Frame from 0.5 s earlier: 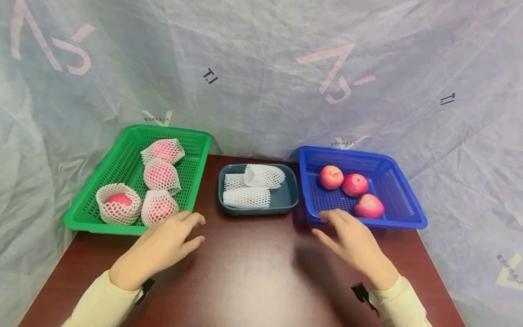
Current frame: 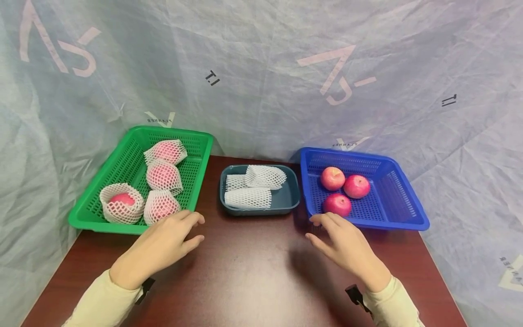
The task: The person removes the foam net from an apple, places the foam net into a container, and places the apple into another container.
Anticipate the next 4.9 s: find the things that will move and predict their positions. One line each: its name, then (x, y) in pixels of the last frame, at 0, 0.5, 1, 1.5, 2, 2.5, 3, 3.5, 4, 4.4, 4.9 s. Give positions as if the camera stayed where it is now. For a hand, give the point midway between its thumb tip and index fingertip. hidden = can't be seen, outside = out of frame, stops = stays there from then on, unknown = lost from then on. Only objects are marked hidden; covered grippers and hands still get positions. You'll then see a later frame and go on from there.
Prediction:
red and yellow apple: (163, 175) (163, 175) (163, 175) (169, 174) (165, 168) (180, 166) (195, 195) (210, 217) (234, 237) (240, 237) (250, 235)
white foam net: (164, 177) (164, 177) (164, 177) (172, 177) (166, 170) (183, 167) (200, 195) (214, 216) (240, 236) (244, 237) (249, 236)
left hand: (202, 232) (183, 190) (165, 174) (172, 174) (164, 167) (181, 165) (198, 194) (214, 215) (238, 233) (244, 234) (249, 231)
right hand: (312, 229) (307, 234) (306, 240) (305, 241) (299, 240) (299, 243) (299, 244) (296, 240) (277, 231) (261, 235) (256, 237)

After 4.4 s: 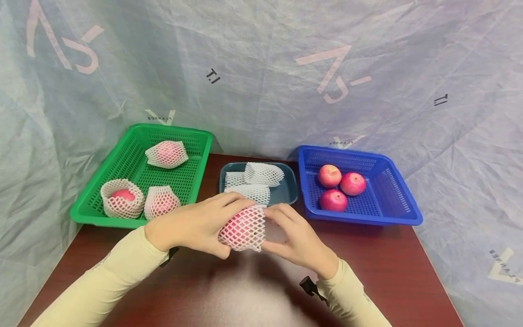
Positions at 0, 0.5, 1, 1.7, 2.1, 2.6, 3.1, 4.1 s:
red and yellow apple: (239, 227) (249, 226) (259, 226) (280, 229) (285, 233) (287, 237) (289, 235) (297, 228)
white foam net: (244, 228) (248, 228) (253, 226) (239, 219) (248, 183) (265, 177) (261, 185) (253, 180)
left hand: (244, 227) (248, 224) (229, 220) (214, 211) (223, 179) (253, 169) (245, 186) (213, 206)
right hand: (260, 229) (255, 231) (263, 231) (280, 232) (286, 235) (288, 240) (290, 239) (299, 230)

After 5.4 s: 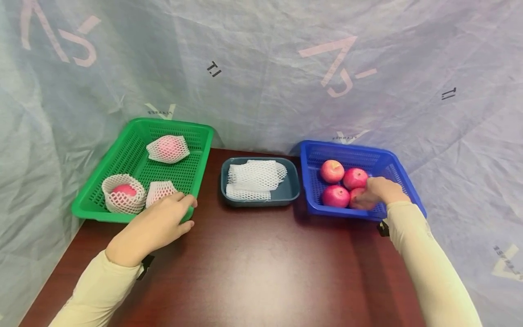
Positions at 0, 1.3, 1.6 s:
left hand: (193, 216) (184, 185) (177, 145)
right hand: (362, 197) (327, 224) (325, 229)

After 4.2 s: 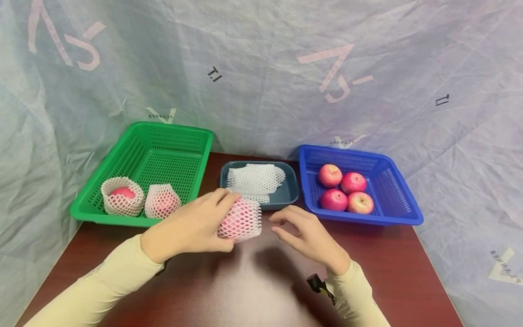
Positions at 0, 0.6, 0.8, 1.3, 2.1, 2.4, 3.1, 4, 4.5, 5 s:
streaked red apple: (235, 220) (253, 224) (261, 223) (277, 221) (284, 232) (289, 232) (297, 230) (368, 184) (375, 189) (376, 193)
white foam net: (240, 220) (253, 227) (255, 225) (244, 218) (254, 176) (255, 181) (243, 173) stops
left hand: (236, 217) (254, 224) (244, 221) (217, 214) (247, 164) (238, 188) (226, 196) (194, 216) (186, 223) (187, 220)
right hand: (273, 227) (257, 228) (264, 228) (275, 225) (283, 236) (286, 237) (294, 235) (369, 188) (383, 191) (379, 183)

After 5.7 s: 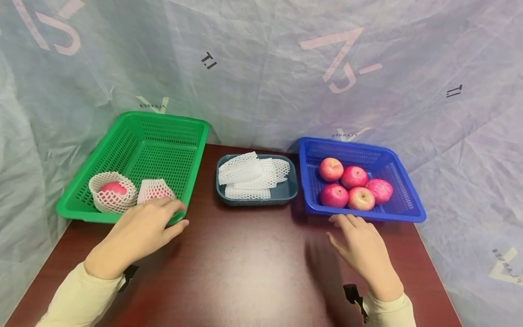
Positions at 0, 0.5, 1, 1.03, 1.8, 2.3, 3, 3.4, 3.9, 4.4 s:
red apple: (157, 193) (157, 193) (157, 193) (157, 193) (160, 187) (163, 204) (219, 227) (244, 230) (260, 234) (281, 234)
white foam net: (156, 192) (156, 192) (156, 192) (156, 192) (163, 188) (168, 204) (224, 224) (243, 231) (249, 231) (232, 217)
left hand: (185, 218) (157, 188) (159, 196) (159, 196) (159, 187) (166, 199) (219, 217) (240, 224) (237, 227) (207, 216)
right hand: (332, 228) (320, 235) (319, 242) (319, 242) (315, 241) (314, 241) (265, 223) (251, 229) (257, 234) (276, 233)

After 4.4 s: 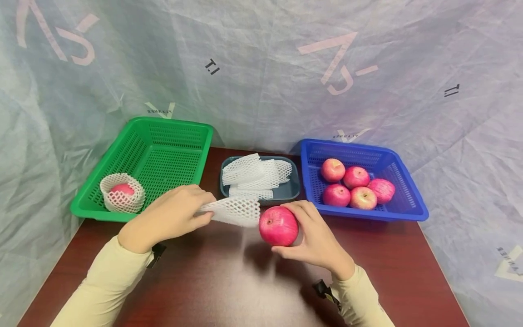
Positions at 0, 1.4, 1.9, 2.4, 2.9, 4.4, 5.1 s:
red apple: (278, 226) (291, 236) (292, 235) (298, 228) (328, 171) (319, 178) (319, 178)
white foam net: (233, 212) (276, 186) (270, 186) stops
left hand: (211, 213) (257, 190) (232, 205) (221, 217) (208, 231) (207, 229) (167, 193)
right hand: (276, 230) (289, 239) (291, 238) (298, 229) (331, 174) (323, 225) (318, 234)

